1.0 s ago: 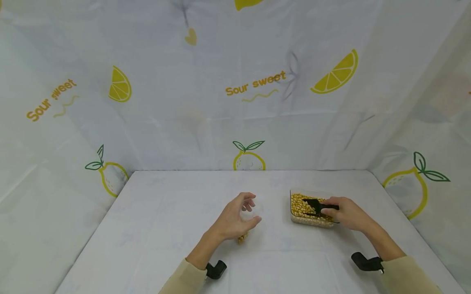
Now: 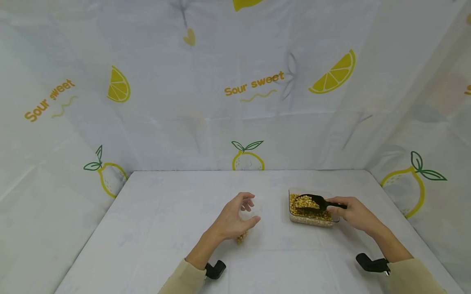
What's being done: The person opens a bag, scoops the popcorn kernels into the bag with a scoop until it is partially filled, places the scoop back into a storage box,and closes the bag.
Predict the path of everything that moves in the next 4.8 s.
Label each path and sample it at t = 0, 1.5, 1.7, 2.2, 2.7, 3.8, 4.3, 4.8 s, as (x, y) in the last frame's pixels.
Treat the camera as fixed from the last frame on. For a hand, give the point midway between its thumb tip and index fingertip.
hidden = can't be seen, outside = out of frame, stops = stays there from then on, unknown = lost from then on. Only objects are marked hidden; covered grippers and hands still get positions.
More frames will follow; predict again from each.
black plastic scoop: (316, 203) (317, 197) (315, 197) (307, 196) (300, 197) (283, 198) (277, 202) (274, 203)
right hand: (332, 205) (336, 200) (333, 200) (326, 199) (318, 199) (300, 200) (294, 204) (291, 206)

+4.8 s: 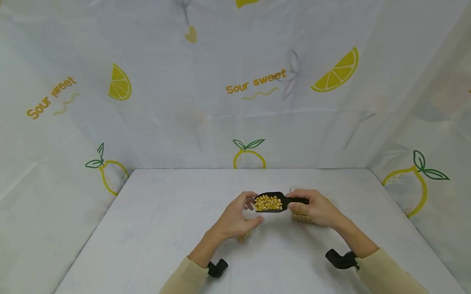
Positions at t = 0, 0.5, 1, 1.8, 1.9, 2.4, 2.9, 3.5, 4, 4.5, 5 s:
black plastic scoop: (275, 202) (274, 201) (273, 202) (269, 202) (269, 202) (269, 201) (268, 201) (270, 201) (274, 200) (280, 200) (288, 200)
right hand: (292, 205) (292, 201) (290, 203) (286, 202) (285, 202) (285, 201) (285, 203) (286, 203) (292, 203) (297, 202) (306, 201)

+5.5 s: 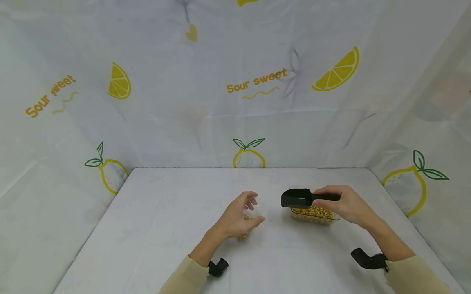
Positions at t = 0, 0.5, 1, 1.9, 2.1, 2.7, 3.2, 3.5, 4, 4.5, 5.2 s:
black plastic scoop: (302, 198) (315, 197) (324, 198) (331, 199) (331, 199) (326, 201) (322, 201) (320, 202) (317, 203) stops
right hand: (320, 199) (333, 198) (341, 199) (347, 200) (346, 200) (341, 202) (336, 202) (332, 203) (329, 203) stops

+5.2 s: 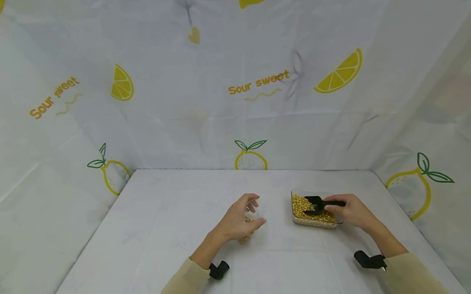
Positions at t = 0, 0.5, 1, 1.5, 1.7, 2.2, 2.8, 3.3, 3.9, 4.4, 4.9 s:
black plastic scoop: (318, 205) (318, 204) (318, 201) (320, 200) (321, 200) (321, 199) (315, 196) (306, 194) (293, 195) (285, 200) (280, 203)
right hand: (329, 206) (333, 205) (336, 203) (338, 203) (340, 203) (341, 200) (335, 198) (326, 196) (313, 197) (305, 202) (298, 204)

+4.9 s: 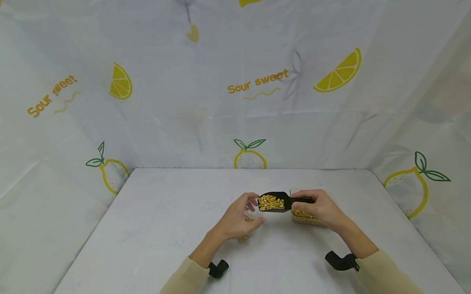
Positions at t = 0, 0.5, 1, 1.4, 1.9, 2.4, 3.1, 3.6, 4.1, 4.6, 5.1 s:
black plastic scoop: (279, 202) (276, 203) (270, 203) (268, 204) (265, 204) (264, 204) (263, 204) (265, 204) (276, 202) (286, 202) (297, 202)
right hand: (297, 203) (293, 202) (288, 204) (285, 204) (282, 204) (280, 205) (278, 206) (282, 205) (293, 204) (304, 203) (315, 203)

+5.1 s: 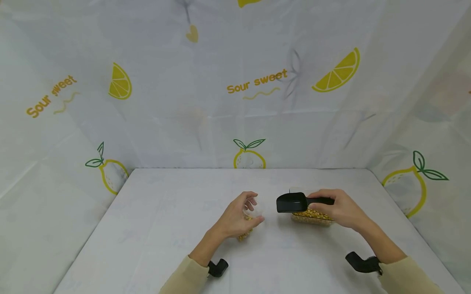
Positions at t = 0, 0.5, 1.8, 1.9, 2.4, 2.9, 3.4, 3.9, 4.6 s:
black plastic scoop: (297, 202) (310, 202) (328, 206) (326, 206) (320, 207) (316, 207) stops
right hand: (314, 203) (328, 202) (344, 206) (342, 207) (334, 209) (329, 209) (328, 209) (329, 208) (332, 205)

